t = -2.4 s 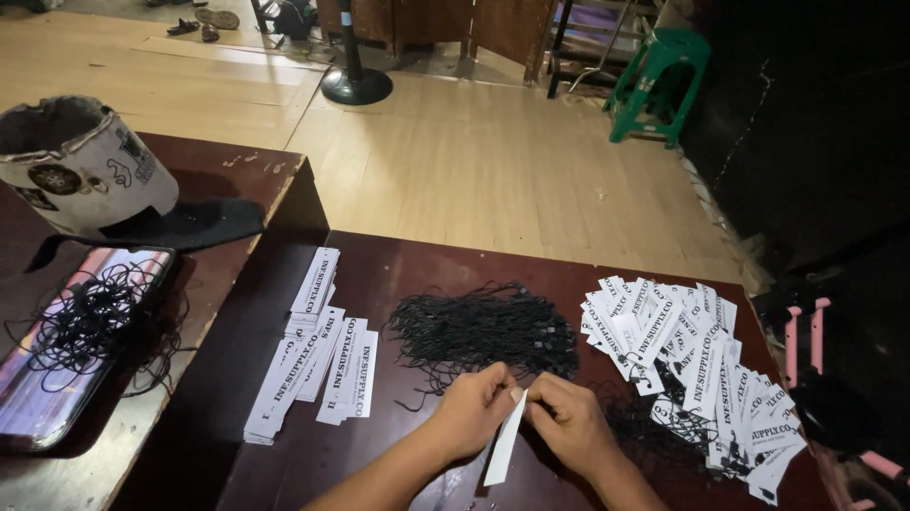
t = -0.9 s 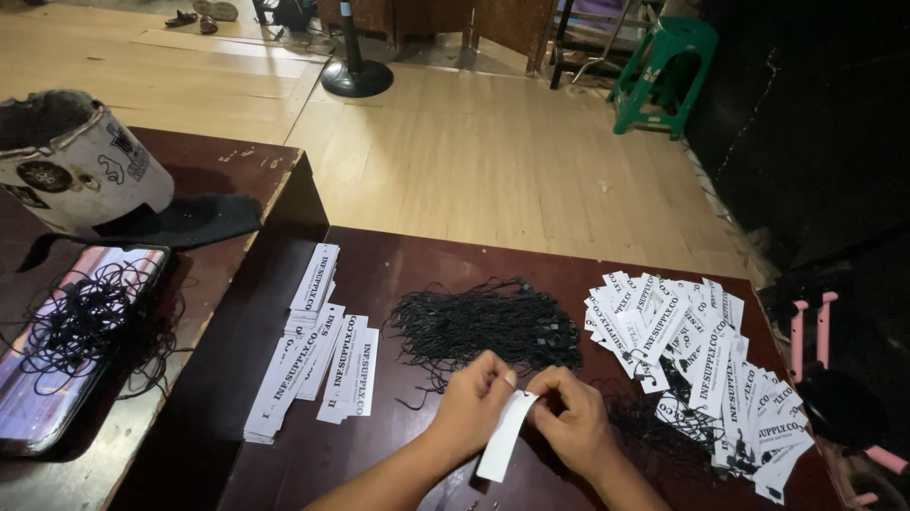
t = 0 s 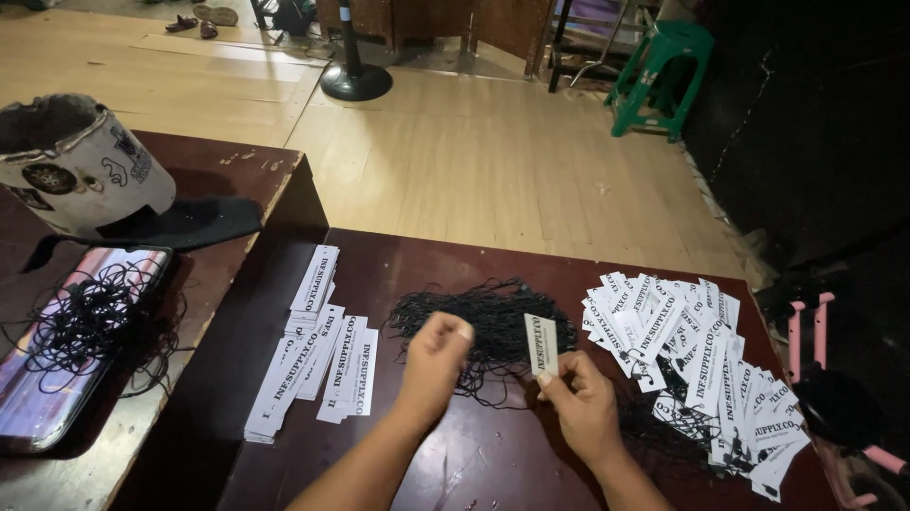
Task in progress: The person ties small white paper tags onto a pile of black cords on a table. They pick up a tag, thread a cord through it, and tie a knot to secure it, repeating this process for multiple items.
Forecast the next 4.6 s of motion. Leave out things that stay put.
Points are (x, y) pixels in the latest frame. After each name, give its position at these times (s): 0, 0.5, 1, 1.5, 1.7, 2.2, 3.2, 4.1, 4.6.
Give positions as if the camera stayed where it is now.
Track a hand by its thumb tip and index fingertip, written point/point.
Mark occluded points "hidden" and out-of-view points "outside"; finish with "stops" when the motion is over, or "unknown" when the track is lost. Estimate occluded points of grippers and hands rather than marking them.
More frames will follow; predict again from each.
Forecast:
white paper tag: (542, 348) (566, 328) (582, 318) (617, 313) (660, 326) (710, 365) (706, 371) stops
thin black cord: (498, 402) (519, 373) (525, 373) (557, 388) (611, 403) hidden hidden hidden hidden
thin black cord: hidden hidden hidden hidden hidden hidden (511, 379) (524, 376) (541, 360)
left hand: (469, 331)/(466, 339) (498, 368)/(487, 375) (489, 358)/(479, 372) (507, 392)/(509, 393) (513, 390)/(516, 390) (507, 375)/(514, 376) (498, 368)/(505, 361) (508, 383)/(509, 379) (480, 347)/(478, 349)
right hand: (543, 374)/(554, 382) (561, 364)/(569, 368) (577, 355)/(578, 359) (612, 346)/(607, 358) (655, 364)/(662, 350) (704, 403)/(720, 387) (529, 401)/(524, 389) (542, 367)/(549, 373) (612, 345)/(608, 337)

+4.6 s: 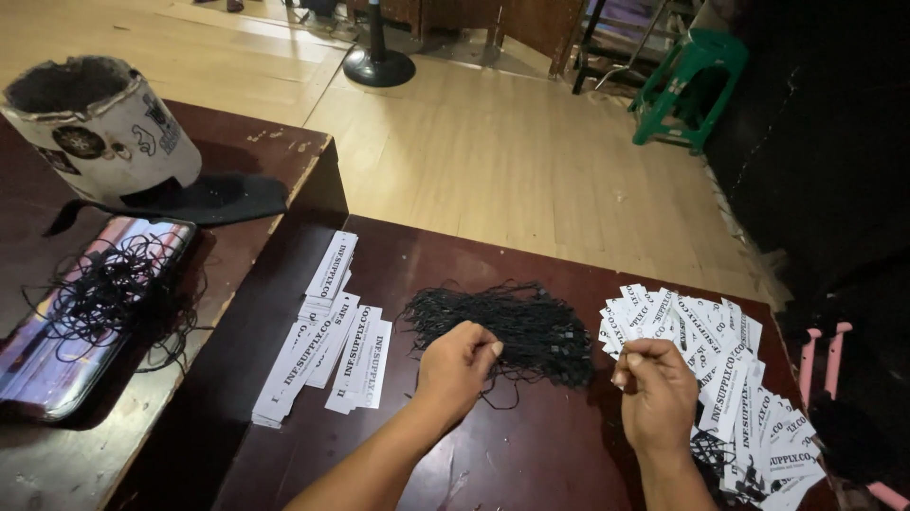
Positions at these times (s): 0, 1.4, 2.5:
thin black cord: (557, 366) (536, 379) (524, 383)
left hand: (496, 347)/(494, 349) (526, 378)/(519, 380) (528, 387)/(506, 400)
right hand: (631, 358)/(628, 349) (552, 385)/(541, 372) (528, 390)/(533, 404)

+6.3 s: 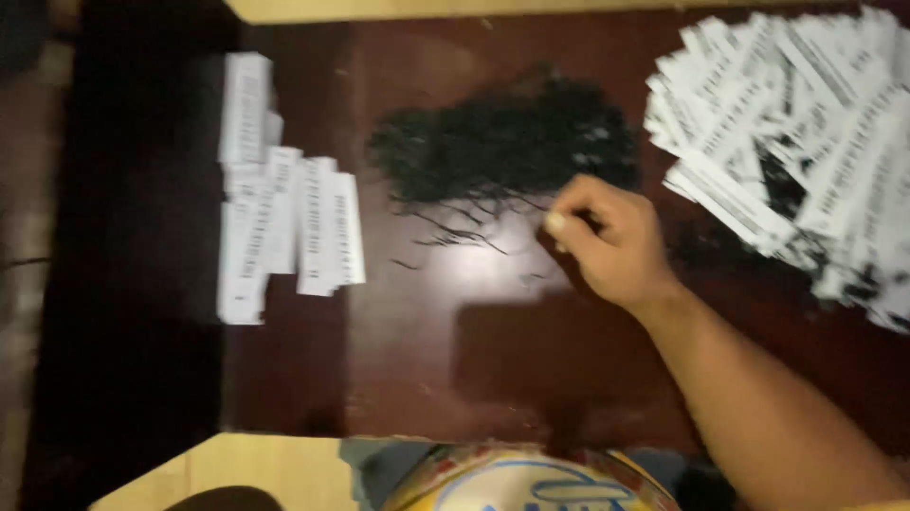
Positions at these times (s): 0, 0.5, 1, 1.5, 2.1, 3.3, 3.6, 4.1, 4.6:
white paper tag: hidden hidden hidden hidden hidden (292, 237) (366, 241) (493, 221) (528, 203)
thin black cord: (537, 210) (492, 254) (494, 254) (495, 255) (495, 252) (497, 252) (496, 252) (535, 217) (550, 261)
right hand: (552, 213)/(554, 227) (515, 251)/(521, 263) (513, 251)/(520, 262) (514, 250)/(519, 260) (514, 246)/(520, 258) (516, 245)/(522, 257) (514, 245)/(519, 256) (544, 213)/(541, 227) (578, 188)/(575, 195)

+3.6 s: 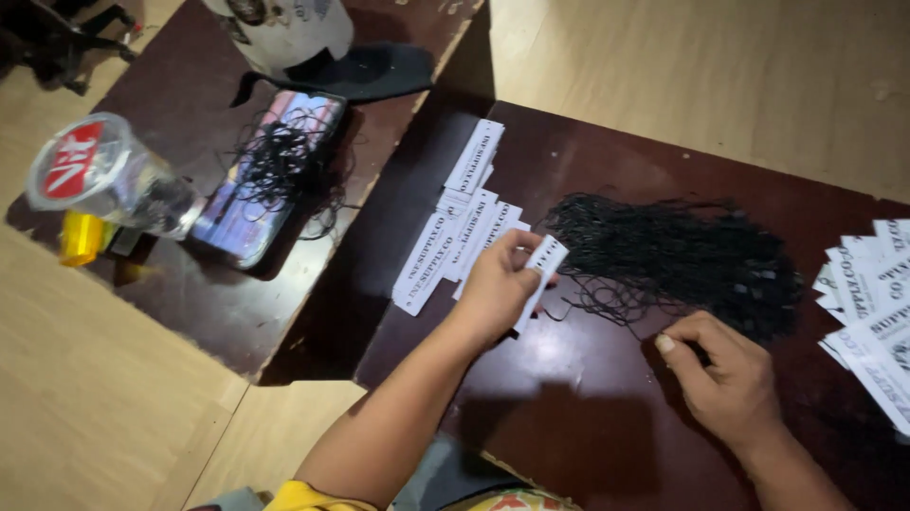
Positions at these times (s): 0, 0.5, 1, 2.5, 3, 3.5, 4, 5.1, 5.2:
white paper tag: (535, 282) (651, 311) (695, 308) (664, 337) (660, 342) (657, 348) (641, 361) (655, 364) (651, 363)
thin black cord: (646, 336) (702, 321) (691, 366) (686, 357) (684, 350) (688, 334) (679, 338) (687, 330) (687, 331)
left hand: (537, 274)/(544, 251) (658, 301)/(674, 298) (673, 298)/(700, 277) (692, 319)/(712, 311) (694, 330)/(710, 316) (693, 318)/(700, 324) (684, 320)/(676, 327) (680, 316)/(670, 325) (679, 316)/(669, 327)
right hand: (666, 337)/(667, 348) (712, 321)/(704, 331) (742, 314)/(736, 319) (719, 318)/(710, 325) (717, 324)/(711, 337) (713, 325)/(706, 337) (698, 329)/(699, 345) (696, 327)/(698, 333) (697, 328)/(697, 333)

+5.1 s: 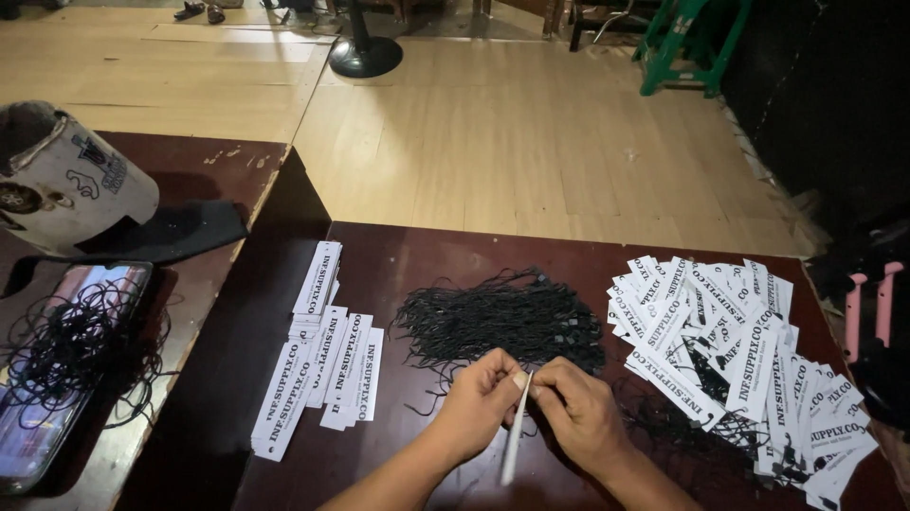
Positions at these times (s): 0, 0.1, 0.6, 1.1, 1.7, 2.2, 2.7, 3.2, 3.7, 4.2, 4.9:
right hand: (534, 384)/(536, 390) (534, 385)/(536, 390) (533, 384)/(536, 391) (532, 387)/(534, 392) (536, 385)/(534, 373) (534, 386)/(527, 374) (532, 390)/(522, 371) (529, 391)/(520, 371) (529, 390)/(526, 375) (534, 391)/(531, 383) (533, 392)/(535, 389)

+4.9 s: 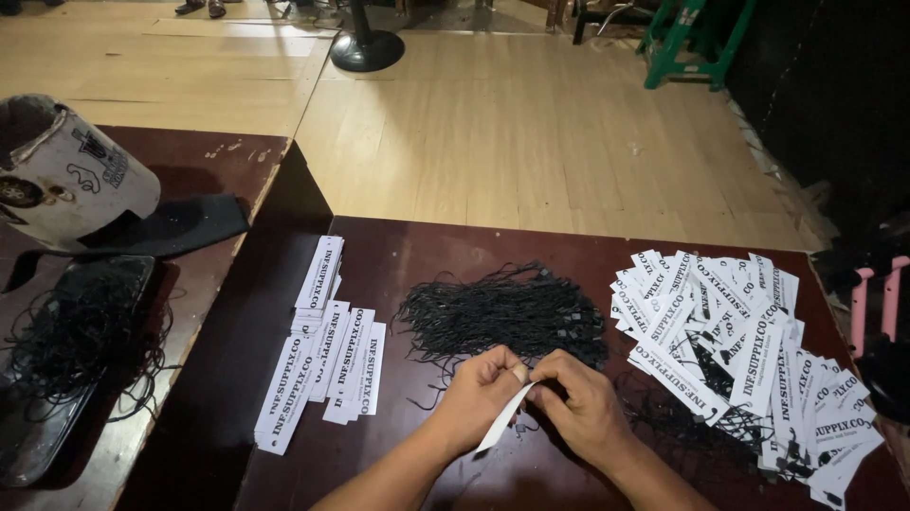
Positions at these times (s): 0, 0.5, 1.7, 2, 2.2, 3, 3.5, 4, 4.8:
white paper tag: (502, 417) (502, 417) (504, 377) (520, 362) (528, 356) (526, 351) (539, 336) (598, 299) (663, 309)
thin black cord: (530, 389) (531, 389) (514, 395) (512, 398) (526, 388) (515, 399) (514, 397) (541, 362) (581, 380)
left hand: (524, 371)/(518, 384) (523, 373)/(521, 384) (485, 330)/(484, 347) (511, 361)/(510, 361) (520, 381)/(529, 379) (488, 332)/(482, 347) (493, 336)/(486, 352) (507, 350)/(503, 363) (523, 377)/(534, 371)
right hand: (535, 386)/(536, 383) (536, 386)/(536, 383) (535, 383)/(540, 390) (543, 375)/(547, 385) (547, 370)/(553, 381) (548, 368)/(552, 378) (561, 360)/(557, 366) (603, 338)/(601, 347) (656, 345)/(657, 357)

